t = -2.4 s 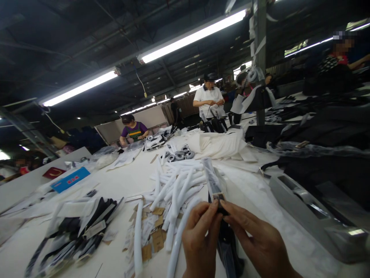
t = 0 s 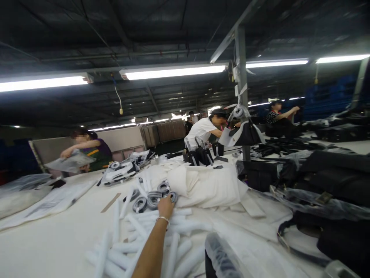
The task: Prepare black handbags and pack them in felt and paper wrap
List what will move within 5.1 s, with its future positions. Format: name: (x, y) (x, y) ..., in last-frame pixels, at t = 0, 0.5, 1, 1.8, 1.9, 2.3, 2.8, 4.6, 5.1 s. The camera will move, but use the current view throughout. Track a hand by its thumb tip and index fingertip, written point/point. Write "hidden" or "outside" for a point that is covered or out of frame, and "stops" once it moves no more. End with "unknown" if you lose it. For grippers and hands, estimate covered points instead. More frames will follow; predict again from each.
coiled black strap in plastic wrap: (171, 198) outside outside hidden hidden hidden hidden hidden hidden
left hand: (176, 199)/(173, 195) (188, 263)/(194, 262) outside unknown

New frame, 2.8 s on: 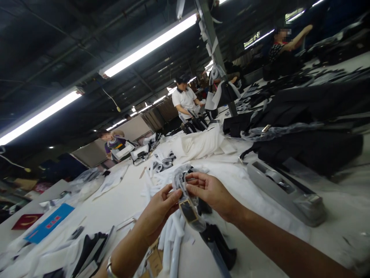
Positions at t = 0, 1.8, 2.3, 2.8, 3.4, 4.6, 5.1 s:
black handbag with gold buckle and plastic-wrapped handle: (206, 224) hidden hidden (189, 226) (188, 234) (184, 240) (181, 248)
brown and white cardboard strip: hidden hidden hidden hidden (214, 190) (186, 198) (176, 206)
right hand: (185, 185)/(185, 178) (129, 253)/(132, 244) (133, 237)/(136, 229) unknown

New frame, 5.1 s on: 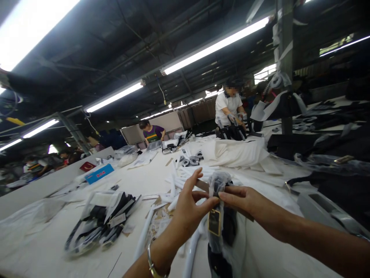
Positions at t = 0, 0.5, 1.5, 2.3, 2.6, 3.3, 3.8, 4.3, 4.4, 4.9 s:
black handbag with gold buckle and plastic-wrapped handle: (221, 234) (222, 233) (223, 234) (235, 233) (229, 237) (227, 226) (227, 227) (220, 236) stops
brown and white cardboard strip: (222, 196) (221, 200) (214, 196) (220, 198) (219, 199) (214, 199) (214, 199) (219, 199) stops
piece of clear tape: hidden hidden hidden hidden hidden hidden outside (267, 237) (238, 216) (223, 203)
left hand: (219, 199)/(202, 171) (217, 198)/(209, 183) (211, 198)/(216, 195) (225, 215)/(216, 188) (218, 200)/(211, 189) (218, 197)/(206, 188) (217, 196)/(206, 186) (218, 201)/(211, 188) (220, 203)/(212, 188) (219, 204)/(210, 191)
right hand: (220, 194)/(211, 195) (230, 186)/(216, 198) (218, 194)/(215, 195) (222, 197)/(220, 200) (224, 196)/(218, 201) outside outside (272, 237)/(276, 253) (236, 215)/(242, 230) (220, 203)/(233, 217)

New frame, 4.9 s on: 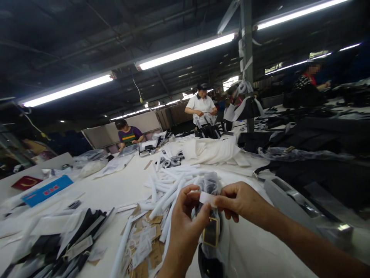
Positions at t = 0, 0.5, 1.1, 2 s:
left hand: (209, 202)/(198, 189) (209, 199)/(200, 190) (211, 202)/(202, 193) (200, 246)/(191, 220)
right hand: (210, 201)/(222, 213) (215, 200)/(214, 210) (210, 199)/(206, 193) (214, 189)/(205, 179)

